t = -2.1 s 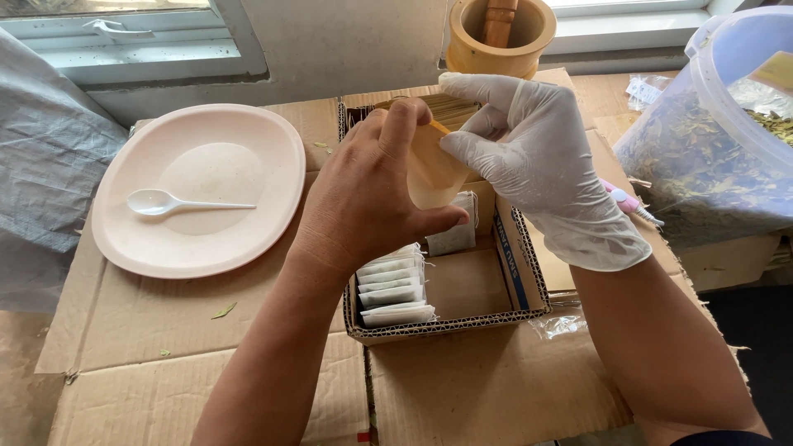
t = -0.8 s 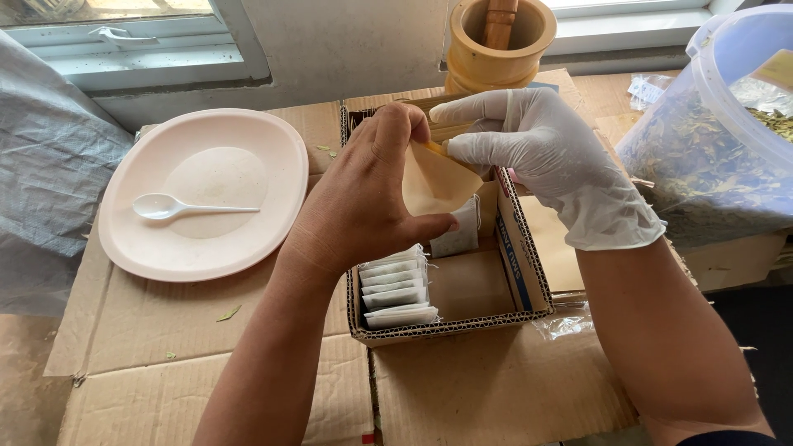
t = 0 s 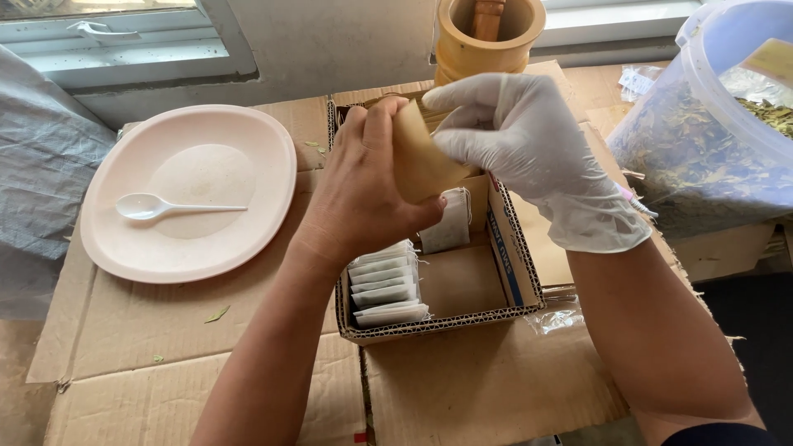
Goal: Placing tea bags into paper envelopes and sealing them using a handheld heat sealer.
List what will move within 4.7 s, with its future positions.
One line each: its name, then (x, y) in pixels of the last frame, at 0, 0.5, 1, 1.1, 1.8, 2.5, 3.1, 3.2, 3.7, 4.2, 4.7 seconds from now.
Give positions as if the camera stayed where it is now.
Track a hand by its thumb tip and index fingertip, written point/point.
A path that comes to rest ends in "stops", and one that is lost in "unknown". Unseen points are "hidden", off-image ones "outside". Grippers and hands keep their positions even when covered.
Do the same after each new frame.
brown paper envelope: (419, 161) (427, 159) (426, 161) (423, 164) (419, 164) (414, 160) (413, 155) (407, 150) (405, 145) (401, 143) (402, 139)
left hand: (443, 207)/(401, 102) (443, 206)/(412, 82) (444, 203)/(415, 89) (438, 201)/(406, 77) (433, 213)/(411, 74) (430, 206)/(413, 77) (441, 200)/(401, 69) (444, 193)/(396, 71) (436, 202)/(394, 81) (436, 193)/(391, 85) (428, 195)/(383, 75)
right hand: (442, 142)/(427, 105) (459, 128)/(448, 103) (460, 139)/(438, 136) (456, 140)/(432, 140) (436, 165)/(439, 148) (428, 172)/(439, 180) (427, 141)/(424, 153) (417, 156)/(423, 167) (411, 143)/(450, 162) (408, 150)/(415, 163) (414, 131)/(403, 135)

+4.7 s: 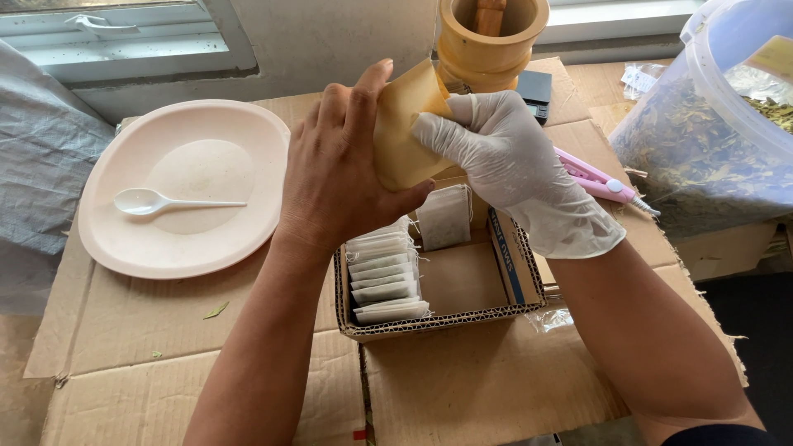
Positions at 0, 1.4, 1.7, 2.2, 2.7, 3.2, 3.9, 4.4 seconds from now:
brown paper envelope: (403, 134) (400, 164) (396, 170) (400, 148) (409, 144) (420, 134) (419, 135) (374, 118)
left hand: (428, 191)/(383, 68) (431, 230)/(392, 140) (427, 241)/(385, 166) (451, 191)/(395, 121) (476, 186)/(391, 127) (480, 203)/(394, 84) (468, 167)/(411, 107) (425, 117)/(377, 101)
right hand: (415, 125)/(403, 130) (402, 164)/(417, 188) (402, 172)/(407, 192) (400, 169)/(397, 180) (417, 141)/(419, 145) (429, 127)/(431, 123) (423, 132)/(422, 82) (427, 199)/(448, 213)

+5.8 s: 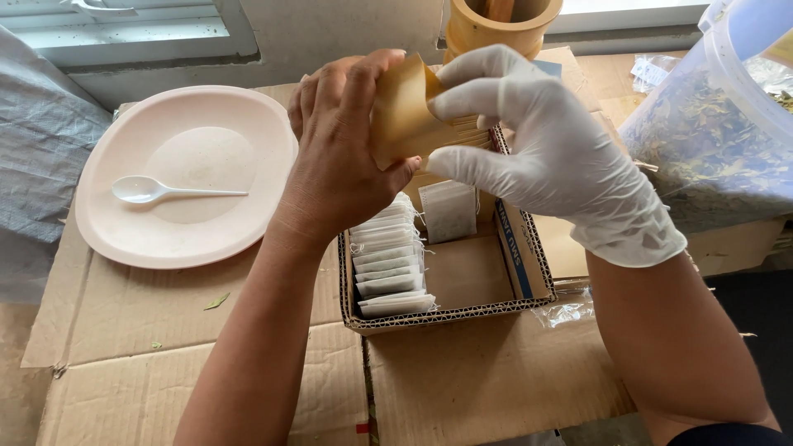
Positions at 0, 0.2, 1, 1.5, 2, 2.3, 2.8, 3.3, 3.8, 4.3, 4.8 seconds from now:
brown paper envelope: (396, 118) (403, 124) (419, 120) (418, 117) (423, 119) (420, 123) (402, 152) (395, 174) (399, 183) (394, 183) (447, 148)
white tea bag: (449, 211) (449, 211) (449, 211) (449, 211) (449, 211) (449, 211) (449, 211) (449, 211) (454, 210) (454, 203) (498, 136)
left hand: (420, 167)/(396, 64) (429, 177)/(406, 68) (432, 196)/(405, 77) (440, 186)/(402, 68) (450, 188)/(405, 63) (467, 170)/(415, 66) (425, 218)/(405, 120) (393, 233)/(403, 144) (396, 242)/(405, 161) (396, 241)/(402, 162) (486, 210)/(440, 101)
right hand: (434, 165)/(426, 116) (425, 146)/(417, 140) (440, 131)/(425, 117) (430, 134)/(422, 125) (434, 124)/(441, 134) (425, 132)/(444, 158) (456, 122)/(456, 139) (442, 187)/(450, 196) (447, 196)/(460, 167) (458, 184)/(468, 158) (489, 117)/(480, 99)

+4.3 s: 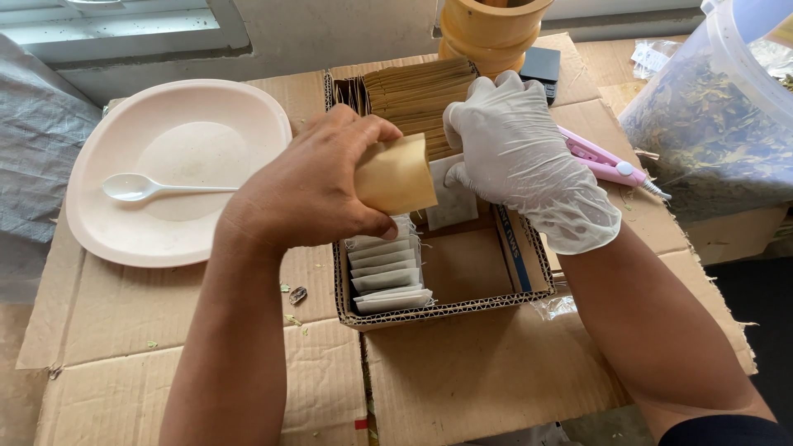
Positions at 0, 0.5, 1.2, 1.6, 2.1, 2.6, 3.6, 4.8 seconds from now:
brown paper envelope: (389, 176) (441, 138) (379, 132) (379, 139) (385, 153) (381, 164) (383, 147) (405, 138)
white tea bag: (451, 195) (495, 125) (487, 79) (473, 84) (444, 86) (437, 84) (424, 97) hidden
left hand: (391, 235)/(397, 153) (482, 201)/(434, 89) (402, 205)/(373, 94) (411, 214)/(383, 94) (413, 218)/(376, 113) (415, 226)/(368, 132) (414, 220)/(366, 108) (418, 203)/(412, 89)
right hand: (455, 175)/(465, 148) (485, 106)/(475, 86) (494, 70)/(501, 16) (475, 61)/(485, 22) (432, 87)/(454, 34) (420, 87)/(448, 34) (431, 91)/(435, 2) (402, 145)/(420, 39)

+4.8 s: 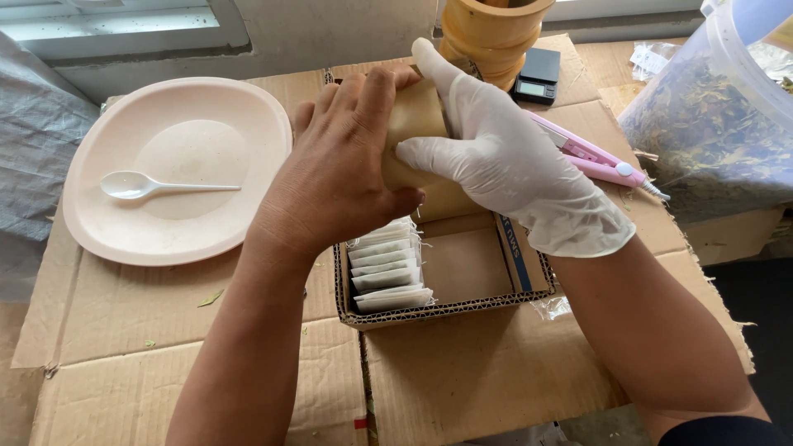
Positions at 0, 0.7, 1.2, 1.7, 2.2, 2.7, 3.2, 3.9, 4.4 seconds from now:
brown paper envelope: (406, 139) (401, 135) (376, 149) (383, 158) (386, 147) (446, 150) (445, 152) (447, 157) (442, 168)
left hand: (418, 204)/(413, 89) (421, 200)/(403, 80) (404, 218)/(368, 112) (424, 208)/(358, 135) (409, 173)/(367, 112) (408, 170)/(390, 159) (395, 142)/(392, 124) (399, 149)/(399, 138) (407, 153)/(404, 139)
right hand: (403, 146)/(422, 40) (407, 146)/(418, 21) (396, 144)/(413, 37) (402, 146)/(399, 36) (418, 130)/(428, 5) (482, 101)/(453, 9) (463, 117)/(455, 13) (516, 81)/(467, 14) (469, 119)/(426, 58)

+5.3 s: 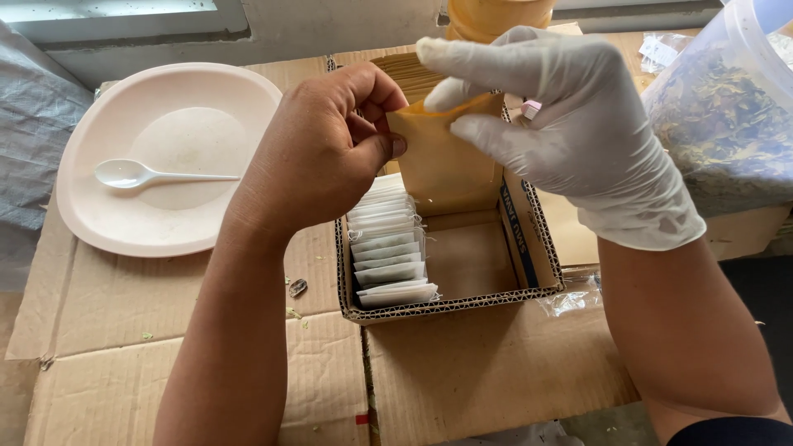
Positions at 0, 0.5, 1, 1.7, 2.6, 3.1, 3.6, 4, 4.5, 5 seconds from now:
brown paper envelope: (449, 155) (446, 138) (455, 150) (460, 152) (460, 164) (451, 173) (455, 168) (453, 173) (449, 168) (446, 173)
left hand: (396, 143)/(398, 129) (404, 136)/(397, 107) (424, 143)/(417, 132) (427, 137)/(417, 133) (410, 155)/(416, 146) (395, 169)/(402, 158) (399, 164)/(402, 151) (404, 166)/(400, 143) (403, 161)/(405, 144) (415, 147)/(425, 128)
right hand: (456, 122)/(429, 50) (474, 99)/(474, 67) (482, 112)/(478, 82) (501, 111)/(477, 81) (492, 131)/(459, 102) (473, 149)/(446, 124) (505, 157)/(488, 120) (489, 161)/(485, 127) (488, 146)/(481, 118) (483, 135)/(486, 102)

